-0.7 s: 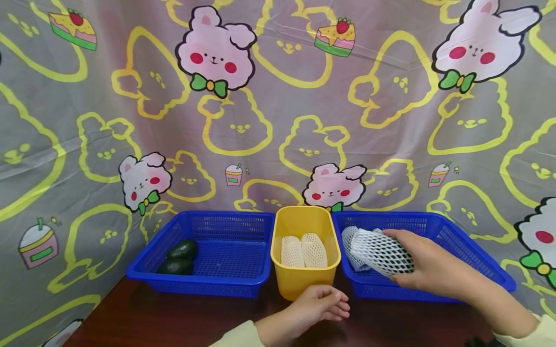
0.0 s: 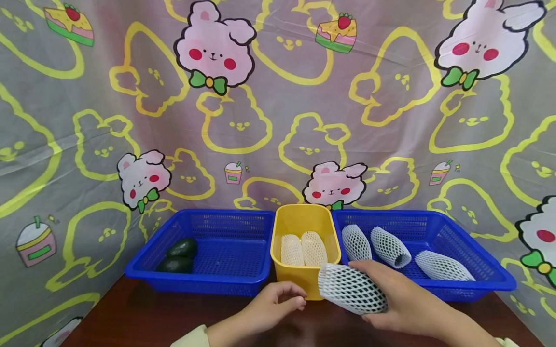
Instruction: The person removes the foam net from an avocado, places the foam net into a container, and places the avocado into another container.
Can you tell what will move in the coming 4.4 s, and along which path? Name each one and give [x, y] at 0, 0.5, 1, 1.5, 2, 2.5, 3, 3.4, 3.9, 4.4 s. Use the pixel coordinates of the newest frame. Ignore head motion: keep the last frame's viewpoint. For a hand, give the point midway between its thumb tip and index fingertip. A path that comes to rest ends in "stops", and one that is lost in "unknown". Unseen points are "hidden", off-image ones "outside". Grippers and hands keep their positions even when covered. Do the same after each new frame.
dark green avocado: [359, 292] [334, 316] [321, 325] stops
white foam net: [351, 289] [327, 314] [315, 324] [312, 325] [313, 324] [315, 322] [319, 323] [321, 324] stops
left hand: [304, 300] [288, 304] [286, 312] [287, 320] [292, 316] [298, 316] [298, 318] [301, 322] [313, 326] [303, 330]
right hand: [352, 291] [330, 316] [316, 326] [315, 327] [313, 326] [317, 325] [331, 325] [332, 328] [333, 330] [334, 332]

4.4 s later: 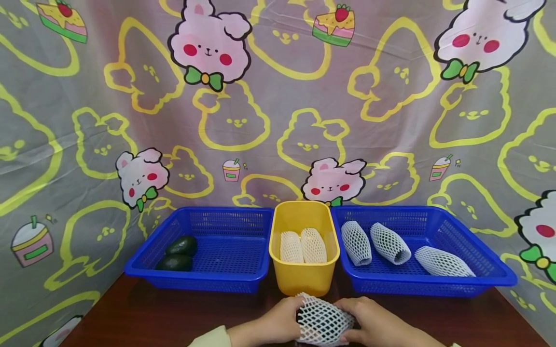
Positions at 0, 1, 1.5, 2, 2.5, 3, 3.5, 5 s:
dark green avocado: [320, 321] [297, 311] [291, 312] [290, 311] [289, 311] [279, 309] [273, 308] [271, 308]
white foam net: [324, 321] [325, 315] [326, 316] [322, 316] [324, 319] [334, 309] [321, 265] [306, 226]
left hand: [302, 327] [297, 314] [293, 315] [294, 315] [291, 316] [281, 310] [275, 309] [272, 309]
right hand: [332, 329] [338, 315] [341, 315] [332, 316] [338, 319] [348, 312] [335, 270] [311, 230]

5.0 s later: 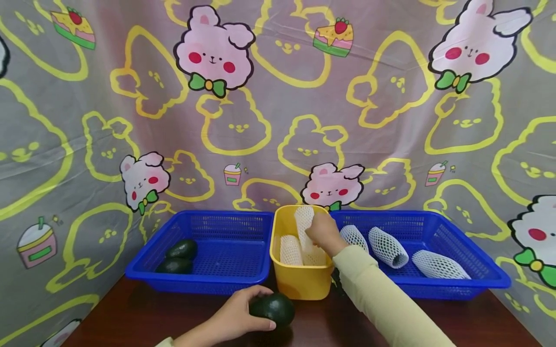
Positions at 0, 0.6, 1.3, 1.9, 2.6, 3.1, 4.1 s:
dark green avocado: [272, 309] [271, 308] [266, 308] [253, 297] [228, 263] [216, 249] [206, 246]
left hand: [273, 311] [272, 310] [269, 308] [254, 295] [228, 262] [216, 248] [207, 245]
right hand: [310, 233] [304, 238] [302, 238] [301, 227] [285, 247] [266, 273] [253, 289]

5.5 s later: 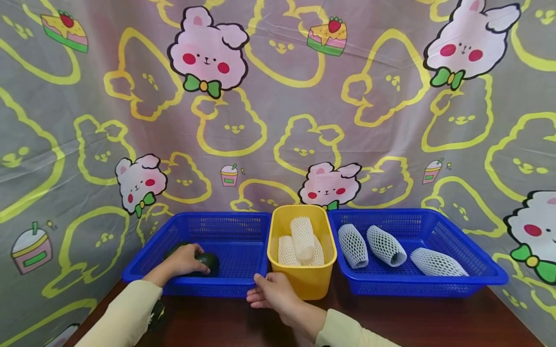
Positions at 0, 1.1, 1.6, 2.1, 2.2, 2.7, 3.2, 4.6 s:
left hand: [205, 264] [200, 269] [201, 268] [202, 261] [203, 260] [209, 254] [222, 249] [308, 292]
right hand: [253, 282] [253, 282] [253, 282] [254, 283] [254, 284] [260, 289] [273, 282] [349, 239]

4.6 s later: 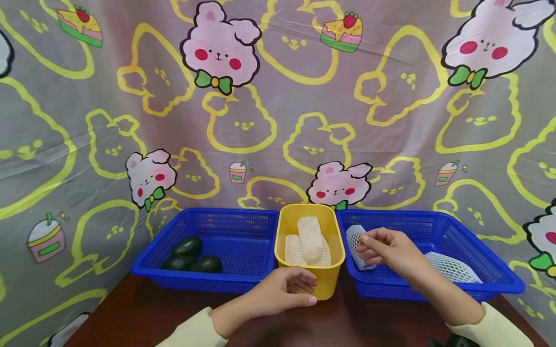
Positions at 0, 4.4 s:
left hand: [316, 292] [365, 288]

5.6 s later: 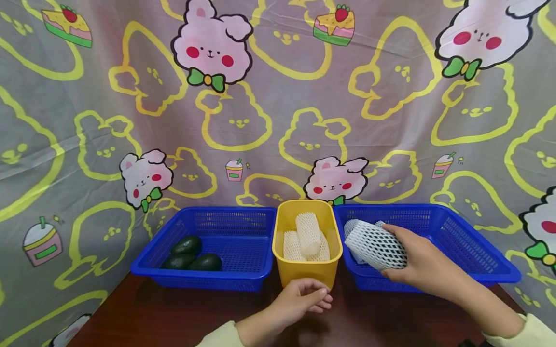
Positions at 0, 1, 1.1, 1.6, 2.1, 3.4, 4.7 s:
avocado in white foam net: [378, 247] [333, 302] [330, 306] [316, 319] [313, 322] [315, 320] [320, 320]
left hand: [328, 293] [292, 301] [290, 303] [288, 312] [287, 317] [295, 315] [308, 320]
right hand: [380, 249] [335, 303] [331, 307] [318, 319] [315, 324] [322, 317] [325, 322]

